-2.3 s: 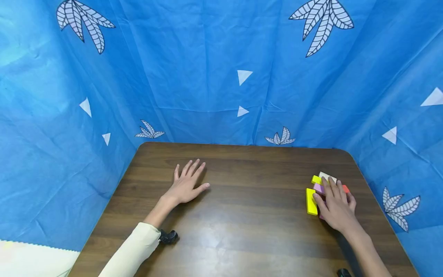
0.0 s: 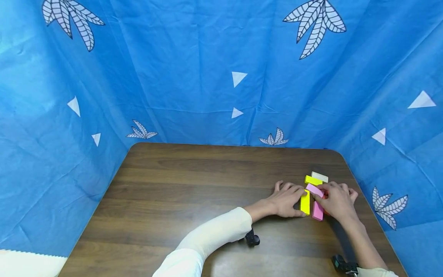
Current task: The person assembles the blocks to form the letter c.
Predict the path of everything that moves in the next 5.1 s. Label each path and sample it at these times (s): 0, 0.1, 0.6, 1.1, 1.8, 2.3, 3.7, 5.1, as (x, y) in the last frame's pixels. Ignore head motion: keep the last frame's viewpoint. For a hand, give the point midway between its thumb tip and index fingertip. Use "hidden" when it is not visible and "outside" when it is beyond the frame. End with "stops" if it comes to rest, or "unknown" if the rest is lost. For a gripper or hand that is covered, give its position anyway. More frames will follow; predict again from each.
yellow block: (305, 202) (305, 202) (303, 203) (287, 197) (259, 187) (242, 181) (219, 180) (217, 180)
light pink block: (315, 190) (315, 190) (313, 186) (304, 182) (288, 177) (278, 173) (253, 166) (231, 164)
left hand: (308, 206) (308, 206) (307, 206) (289, 200) (259, 189) (242, 183) (219, 182) (218, 182)
right hand: (320, 195) (319, 195) (316, 190) (307, 184) (291, 178) (280, 174) (254, 166) (232, 164)

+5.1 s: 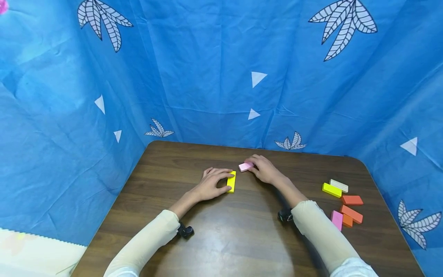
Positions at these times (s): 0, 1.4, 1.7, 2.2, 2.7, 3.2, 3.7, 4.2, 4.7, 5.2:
right hand: (247, 166) (238, 164) (242, 163) (266, 165) (302, 177) (333, 189) (338, 193) (338, 194) (337, 193) (330, 189)

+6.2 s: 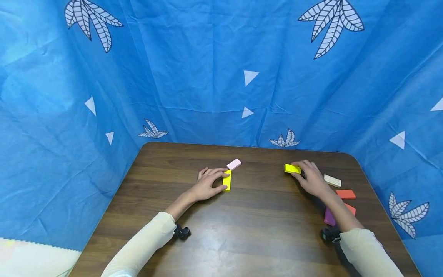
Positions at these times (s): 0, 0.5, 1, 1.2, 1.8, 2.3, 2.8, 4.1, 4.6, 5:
yellow block: (293, 168) (281, 167) (274, 164) (271, 163) (260, 161) (253, 159) (249, 159) stops
right hand: (294, 170) (282, 167) (274, 165) (271, 164) (260, 161) (254, 159) (250, 159) (248, 158) (275, 163) (313, 170)

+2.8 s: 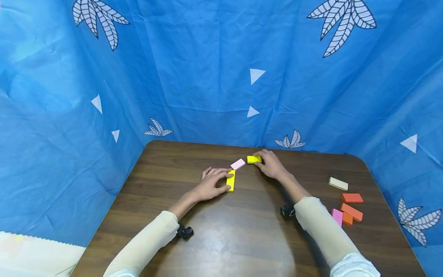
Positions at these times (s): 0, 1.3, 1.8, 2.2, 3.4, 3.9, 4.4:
cream block: (338, 183) (338, 183) (338, 183) hidden (336, 179) (327, 172) (313, 171)
right hand: (255, 159) (253, 158) (280, 164) (319, 171) (338, 181) (328, 174) (314, 173)

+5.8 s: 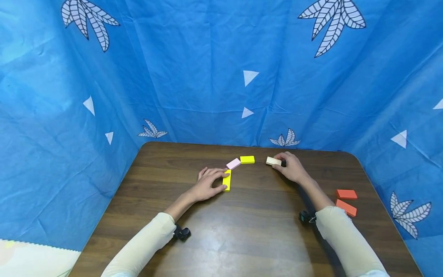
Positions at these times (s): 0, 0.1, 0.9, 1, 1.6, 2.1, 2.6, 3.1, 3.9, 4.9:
cream block: (274, 162) (272, 161) (263, 160) stops
bright pink block: (332, 213) (332, 213) (332, 213) (332, 213) (332, 213) (332, 213) (332, 213) (332, 213) (323, 213) (298, 209)
right hand: (274, 163) (273, 162) (264, 161) (264, 161) (262, 162) (270, 163) (305, 176) (328, 205) (325, 217) (299, 212)

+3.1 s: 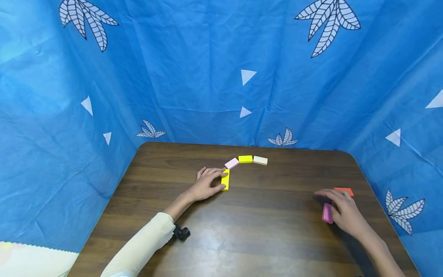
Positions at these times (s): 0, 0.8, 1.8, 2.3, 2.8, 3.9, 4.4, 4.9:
bright pink block: (328, 213) (320, 209) (297, 206) (278, 202) (261, 197) (235, 197) (231, 197) (229, 196)
right hand: (325, 202) (322, 214) (297, 209) (278, 206) (262, 201) (234, 200) (228, 201) (227, 199)

